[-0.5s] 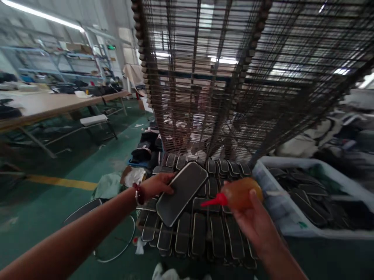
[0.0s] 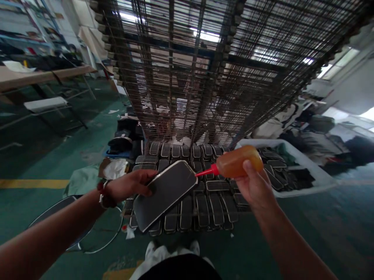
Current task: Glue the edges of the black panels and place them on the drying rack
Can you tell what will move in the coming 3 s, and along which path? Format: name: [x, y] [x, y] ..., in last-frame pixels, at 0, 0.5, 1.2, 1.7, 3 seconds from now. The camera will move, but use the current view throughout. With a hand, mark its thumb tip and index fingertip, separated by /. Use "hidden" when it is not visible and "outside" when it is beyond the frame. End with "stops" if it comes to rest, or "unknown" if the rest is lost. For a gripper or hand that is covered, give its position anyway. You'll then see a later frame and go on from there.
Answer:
amber glue bottle with red nozzle: [237, 163] [238, 170] [229, 185] [220, 201] [210, 171]
black panel with white edging: [165, 194] [167, 196] [167, 202] [165, 200] [175, 200]
left hand: [153, 198]/[169, 183] [156, 199]/[168, 186] [161, 199]/[171, 185] [161, 195]/[170, 182] [172, 199]/[176, 187]
right hand: [246, 160]/[241, 149] [246, 165]/[242, 159] [236, 181]/[234, 174] [227, 206]/[226, 185] [214, 168]/[217, 164]

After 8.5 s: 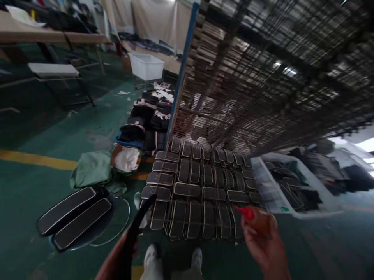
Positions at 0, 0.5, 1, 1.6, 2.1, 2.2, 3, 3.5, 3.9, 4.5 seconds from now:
amber glue bottle with red nozzle: [257, 220] [373, 231] outside outside outside outside outside outside outside outside
black panel with white edging: [134, 233] [267, 263] outside outside outside outside outside outside outside outside
left hand: [135, 230]/[139, 228] [255, 255]/[249, 237] [297, 274]/[298, 256] [288, 271]/[293, 254] [283, 270]/[286, 252] [284, 271]/[285, 252] outside/[291, 259] [295, 275]/[287, 248] [294, 271]/[287, 245] [280, 254]/[270, 234]
right hand: [265, 215]/[257, 212] outside/[366, 214] outside outside outside outside outside outside outside outside

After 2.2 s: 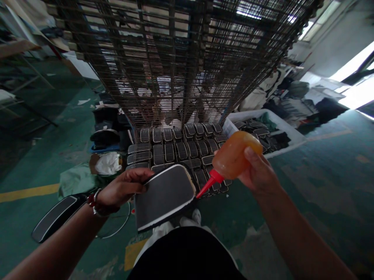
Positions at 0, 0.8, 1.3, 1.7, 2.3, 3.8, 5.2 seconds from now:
amber glue bottle with red nozzle: [236, 156] [233, 156] [240, 151] [234, 154] [222, 166] [219, 177] [235, 143]
black panel with white edging: [165, 197] [164, 202] [167, 194] [164, 194] [162, 196] [159, 175] [146, 174]
left hand: [148, 191]/[157, 180] [145, 196]/[155, 183] [151, 191]/[156, 178] [153, 189]/[156, 175] [154, 183]/[156, 173] [144, 179]/[145, 172] [141, 180]/[135, 178]
right hand: [248, 146]/[234, 145] [244, 148]/[233, 145] [250, 144]/[243, 142] [243, 147]/[237, 145] [228, 163]/[225, 158] [224, 181]/[227, 163] [247, 139]/[235, 132]

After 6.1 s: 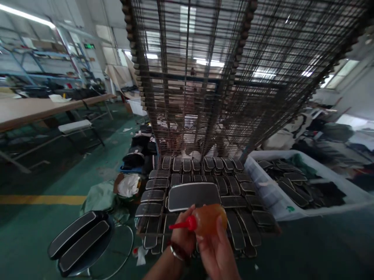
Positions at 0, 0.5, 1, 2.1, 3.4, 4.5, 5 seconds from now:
amber glue bottle with red nozzle: [207, 220] [210, 219] [212, 213] [252, 190] [246, 211] [232, 242] [222, 197]
black panel with white edging: [193, 197] [182, 210] [179, 209] [182, 223] [183, 226] [175, 213] [178, 212]
left hand: [197, 208]/[199, 207] [162, 193]/[170, 198] [169, 206]/[177, 186] [170, 225]/[183, 209] [176, 218]/[187, 204] [170, 203]/[177, 192] [173, 209]/[177, 196]
right hand: [216, 215]/[210, 209] [218, 207]/[206, 208] [221, 203]/[211, 199] [261, 187]/[257, 179] [252, 209]/[249, 196] [238, 256]/[236, 217] [228, 192]/[225, 189]

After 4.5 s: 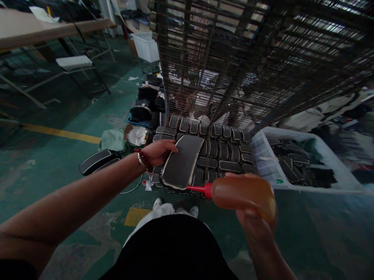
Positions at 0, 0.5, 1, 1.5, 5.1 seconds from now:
amber glue bottle with red nozzle: [241, 195] [234, 158] [207, 160] [193, 159] [174, 199]
black panel with white edging: [182, 163] [185, 162] [173, 163] [157, 161] hidden
left hand: [178, 153]/[186, 146] [181, 159]/[185, 149] [168, 158]/[178, 148] [154, 156]/[165, 148] [127, 196]/[126, 197]
right hand: [247, 207]/[250, 177] [244, 154]/[239, 152] [209, 164]/[218, 150] [190, 162]/[204, 150] [174, 194]/[175, 197]

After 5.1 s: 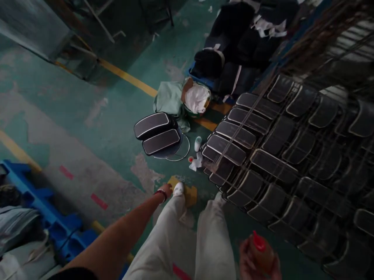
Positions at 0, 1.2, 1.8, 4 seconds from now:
amber glue bottle with red nozzle: [261, 253] hidden [216, 254] hidden
white tissue: [196, 162] [196, 173] outside hidden
left hand: [178, 186]/[177, 184] [194, 168]/[195, 168] [129, 270]/[164, 243] unknown

